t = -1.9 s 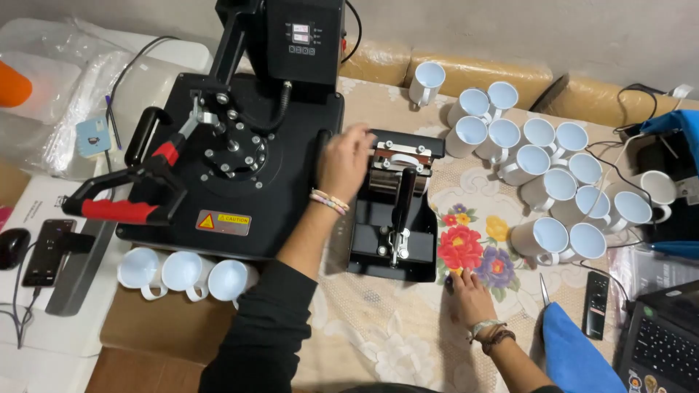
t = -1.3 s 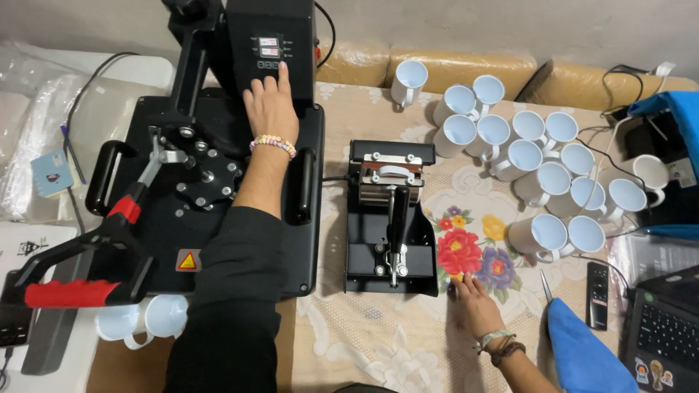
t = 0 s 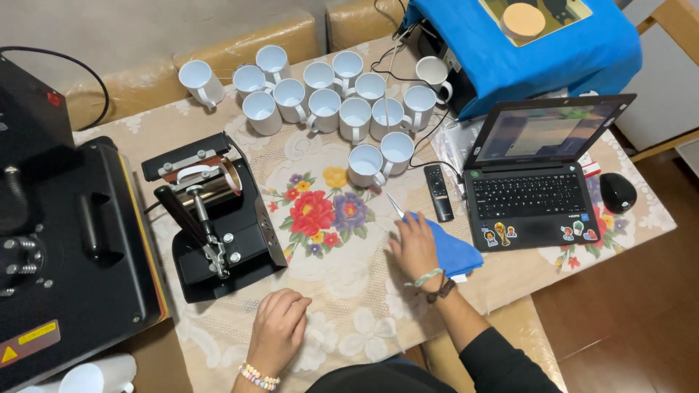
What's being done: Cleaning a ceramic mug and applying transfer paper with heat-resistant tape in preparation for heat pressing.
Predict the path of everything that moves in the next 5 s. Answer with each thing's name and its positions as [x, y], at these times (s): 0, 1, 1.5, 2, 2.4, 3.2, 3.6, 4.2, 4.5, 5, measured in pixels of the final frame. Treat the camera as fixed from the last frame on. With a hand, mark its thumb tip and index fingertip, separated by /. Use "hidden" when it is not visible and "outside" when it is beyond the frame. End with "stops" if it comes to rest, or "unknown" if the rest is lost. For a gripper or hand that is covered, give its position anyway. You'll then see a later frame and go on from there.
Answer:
white ceramic mug: [366, 165] [356, 174] [330, 265] [314, 286] [307, 282] [329, 245] stops
blue cloth: [449, 250] [449, 250] [449, 250] [449, 250] [449, 250] [449, 250] [449, 250] [425, 253] [404, 249] [373, 327]
left hand: [300, 311]/[309, 302] [312, 330]/[315, 321] [335, 275]/[315, 234] [281, 291]/[328, 248] [284, 291]/[313, 249] [307, 304]/[287, 286] [311, 304]/[298, 286] [324, 307]/[319, 291] [339, 298]/[323, 270] [359, 312]/[339, 288]
right hand: [391, 240]/[395, 223] [357, 194]/[365, 198] [358, 254]/[370, 267] [354, 317]/[333, 272] [351, 322]/[331, 294] [351, 253]/[358, 265] [357, 264]/[357, 238] [422, 233]/[428, 234] [414, 238]/[409, 225] [385, 314]/[389, 304]

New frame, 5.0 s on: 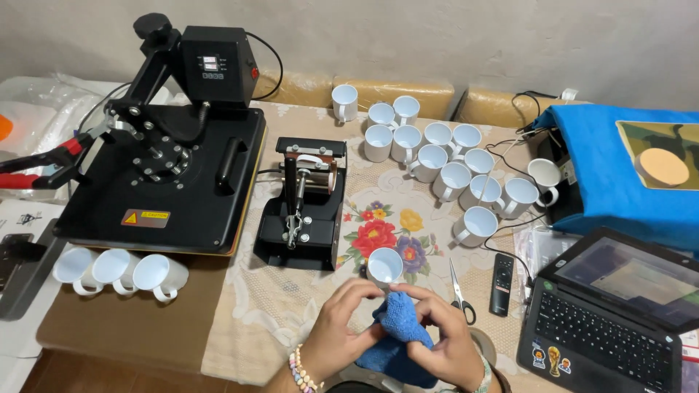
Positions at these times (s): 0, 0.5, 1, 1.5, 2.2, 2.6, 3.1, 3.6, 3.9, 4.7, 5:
blue cloth: [398, 341] [365, 303] [318, 334] [327, 211] [329, 221] [322, 213] [321, 213] [319, 214] stops
left hand: [389, 324]/[384, 294] [348, 317]/[366, 303] [320, 324]/[328, 304] [257, 275]/[264, 258] [322, 165]/[314, 148] [318, 166]/[311, 166] [316, 166]/[311, 165] [317, 165]/[312, 165] [318, 167]/[313, 165] [318, 166]/[312, 165] [321, 164]/[316, 172]
right hand: [411, 339]/[419, 331] [377, 332]/[380, 294] [342, 349]/[352, 342] [371, 210]/[384, 223] [349, 215]/[360, 222] [342, 209]/[353, 220] stops

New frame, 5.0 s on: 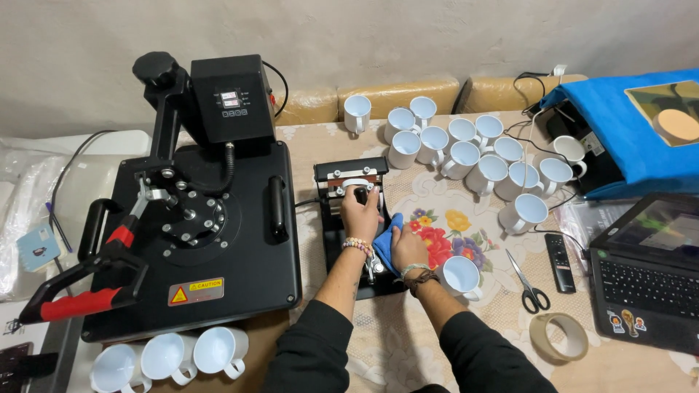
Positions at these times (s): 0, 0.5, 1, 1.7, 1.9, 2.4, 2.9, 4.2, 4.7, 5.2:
left hand: [376, 187]/[371, 196] [372, 186]/[365, 191] [371, 190]/[366, 193] [368, 188]/[364, 191] [366, 189]/[363, 192] [361, 181]/[360, 185] [359, 181]/[361, 197] [367, 192]/[360, 193] stops

